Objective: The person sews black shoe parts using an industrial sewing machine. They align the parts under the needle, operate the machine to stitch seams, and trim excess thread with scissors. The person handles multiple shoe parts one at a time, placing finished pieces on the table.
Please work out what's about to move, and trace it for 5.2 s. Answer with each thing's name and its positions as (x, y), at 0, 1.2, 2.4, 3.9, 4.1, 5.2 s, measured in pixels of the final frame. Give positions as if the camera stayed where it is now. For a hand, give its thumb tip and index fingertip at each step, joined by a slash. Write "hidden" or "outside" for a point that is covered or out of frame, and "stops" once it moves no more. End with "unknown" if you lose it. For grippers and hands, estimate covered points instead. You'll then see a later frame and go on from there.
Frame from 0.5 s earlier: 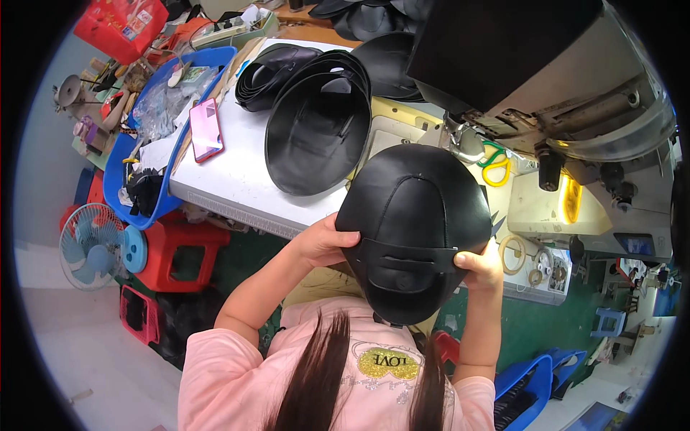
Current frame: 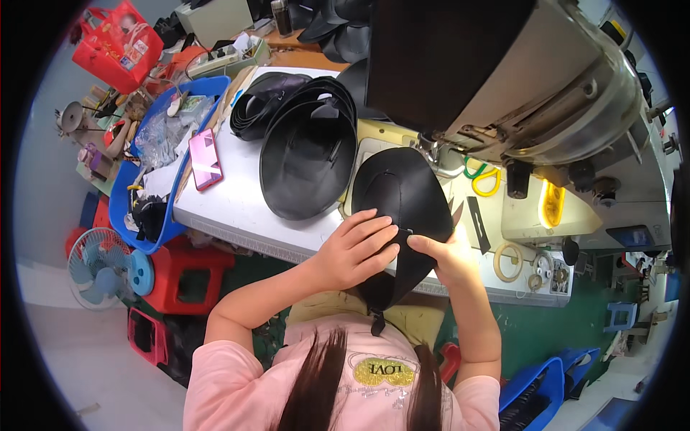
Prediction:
black leather shoe part: (401, 221) (422, 203) (424, 197) (426, 199) (427, 198) (414, 202)
small thread snips: (454, 217) (477, 204) hidden hidden (655, 264) (507, 246)
left hand: (382, 259)/(394, 249) (412, 173)/(421, 166) (403, 158)/(408, 157) (417, 170)/(418, 165) (416, 170)/(418, 165) (384, 174)/(398, 166)
right hand: (413, 241)/(418, 207) (451, 202)/(463, 209) unknown

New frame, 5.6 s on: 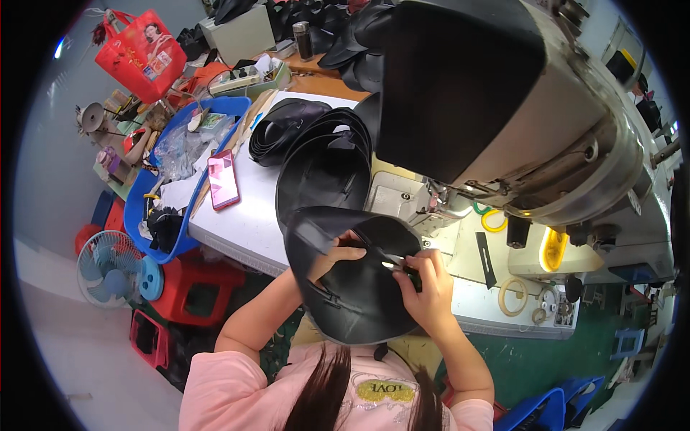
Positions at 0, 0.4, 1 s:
black leather shoe part: (354, 278) (353, 281) (330, 217)
small thread snips: (398, 264) (395, 257) (392, 237)
left hand: (360, 252)/(361, 241) (361, 257)/(363, 241) (265, 130)/(267, 126)
right hand: (399, 274)/(413, 263) (396, 261)/(407, 256) (373, 243)/(381, 253)

